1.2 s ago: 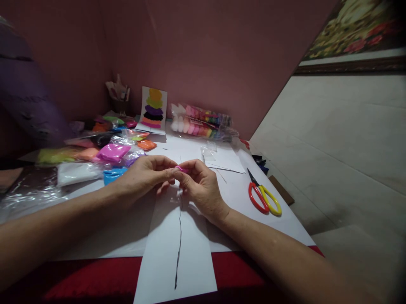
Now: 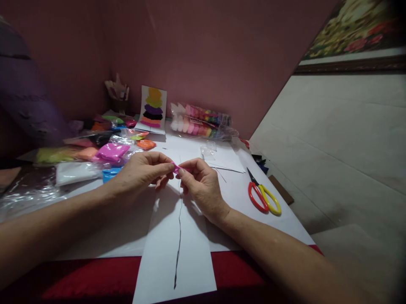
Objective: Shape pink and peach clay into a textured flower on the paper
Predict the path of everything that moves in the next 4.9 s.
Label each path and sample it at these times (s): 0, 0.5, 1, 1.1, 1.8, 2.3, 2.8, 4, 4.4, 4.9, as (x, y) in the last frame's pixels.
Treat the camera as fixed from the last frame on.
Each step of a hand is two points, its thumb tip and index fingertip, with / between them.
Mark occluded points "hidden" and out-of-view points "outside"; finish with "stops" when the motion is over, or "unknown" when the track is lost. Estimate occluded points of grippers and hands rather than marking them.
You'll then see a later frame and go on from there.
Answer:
left hand: (179, 166)/(173, 172) (183, 169)/(179, 173) (182, 173)/(176, 175) (183, 174)/(175, 174) (181, 170)/(174, 175) (183, 170)/(181, 172) (182, 170)/(179, 175) (184, 177)/(183, 176) (181, 169)/(179, 176) (179, 163)/(176, 176)
right hand: (177, 169)/(180, 170) (179, 167)/(181, 170) (177, 169)/(178, 172) (177, 169)/(178, 173) (177, 170)/(178, 172) (179, 170)/(179, 170) (173, 172)/(178, 170) (178, 167)/(182, 173) (186, 163)/(180, 171) (175, 172)/(180, 170)

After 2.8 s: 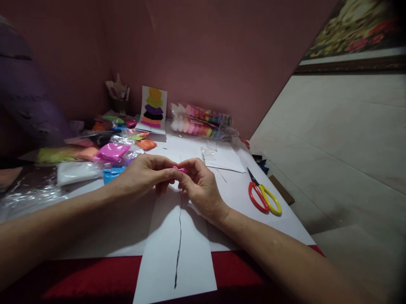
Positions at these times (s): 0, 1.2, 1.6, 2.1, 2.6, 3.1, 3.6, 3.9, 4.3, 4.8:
left hand: (182, 170)/(180, 175) (184, 177)/(184, 176) (181, 170)/(179, 177) (180, 163)/(177, 176) (184, 172)/(185, 171) (181, 170)/(178, 174) (183, 170)/(173, 180) (184, 169)/(174, 182) (182, 167)/(177, 184) (185, 171)/(186, 177)
right hand: (173, 172)/(179, 170) (179, 167)/(182, 174) (186, 163)/(181, 171) (175, 172)/(180, 171) (178, 173)/(181, 171) (177, 175)/(176, 170) (170, 179)/(171, 165) (172, 176)/(171, 170) (176, 173)/(176, 173) (180, 169)/(181, 172)

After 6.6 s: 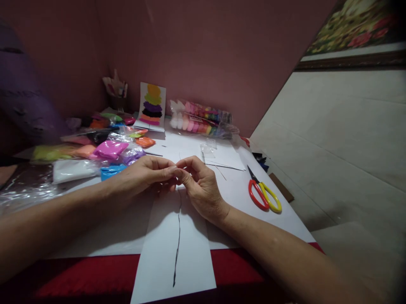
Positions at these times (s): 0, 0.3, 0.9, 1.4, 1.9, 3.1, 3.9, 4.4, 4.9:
small piece of pink clay: (175, 169) (176, 169) (179, 170) (175, 169) (175, 170) (171, 170) (162, 167) (160, 168) (167, 169)
left hand: (184, 169)/(175, 184) (182, 170)/(175, 183) (183, 169)/(176, 179) (181, 160)/(173, 177) (181, 166)/(176, 175) (180, 163)/(173, 172) (167, 176)/(171, 171) (161, 176)/(170, 173) (178, 172)/(178, 172)
right hand: (174, 169)/(176, 171) (173, 169)/(176, 172) (171, 171)/(174, 166) (177, 169)/(179, 168) (178, 171)/(176, 169) (177, 173)/(172, 177) (175, 178)/(168, 179) stops

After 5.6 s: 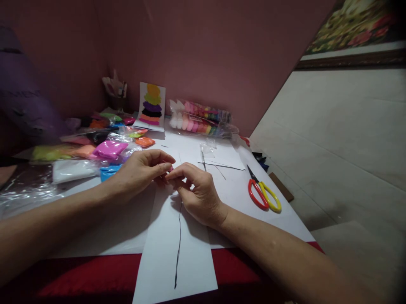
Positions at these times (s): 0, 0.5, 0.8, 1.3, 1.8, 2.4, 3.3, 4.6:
small piece of pink clay: (169, 167) (166, 158) (165, 158) (165, 156) (165, 156) (169, 166) (172, 168) hidden
left hand: (176, 167)/(176, 165) (172, 160)/(172, 153) (173, 163)/(172, 158) (173, 161)/(174, 157) (172, 158)/(171, 157) (175, 161)/(176, 164) (179, 169)/(175, 165) unknown
right hand: (174, 181)/(167, 182) (173, 180)/(167, 183) (174, 180)/(167, 183) (176, 180)/(168, 183) (175, 181)/(168, 184) (172, 182)/(165, 185) (193, 155)/(190, 157) (199, 138)/(200, 147)

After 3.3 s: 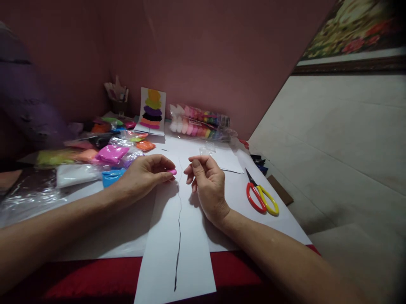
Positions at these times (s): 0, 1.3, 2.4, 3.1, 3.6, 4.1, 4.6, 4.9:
small piece of pink clay: (173, 172) hidden (203, 149) (204, 160) (182, 156) (179, 171) (180, 167) (181, 166)
right hand: (192, 160)/(190, 162) (198, 144)/(199, 151) (233, 142)/(230, 148) (204, 159)/(201, 159) (187, 152)/(187, 153) (183, 172)/(177, 164) (185, 170)/(181, 165) (186, 169)/(181, 162)

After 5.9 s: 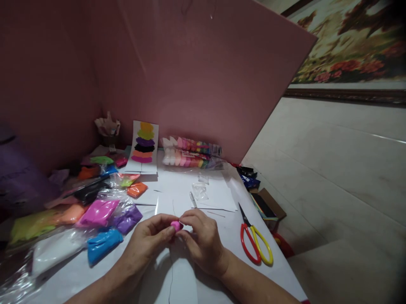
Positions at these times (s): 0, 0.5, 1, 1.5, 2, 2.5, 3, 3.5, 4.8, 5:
small piece of pink clay: (176, 225) (175, 229) (178, 228) (178, 229) (175, 227) (177, 227) (177, 229) (191, 207) (173, 204) (172, 204)
left hand: (181, 224)/(180, 224) (182, 226)/(178, 227) (182, 225)/(181, 227) (183, 226)/(179, 226) (181, 226)/(180, 226) (178, 224)/(180, 223) (180, 223)/(181, 226) (181, 265)/(192, 236) (191, 273)/(192, 241) (191, 273)/(192, 242)
right hand: (181, 231)/(178, 226) (180, 234)/(177, 228) (179, 232)/(177, 226) (180, 233)/(178, 225) (180, 232)/(177, 226) (179, 233)/(177, 226) (178, 233)/(178, 225) (192, 213)/(188, 208) (172, 202)/(171, 203) (172, 203)/(171, 204)

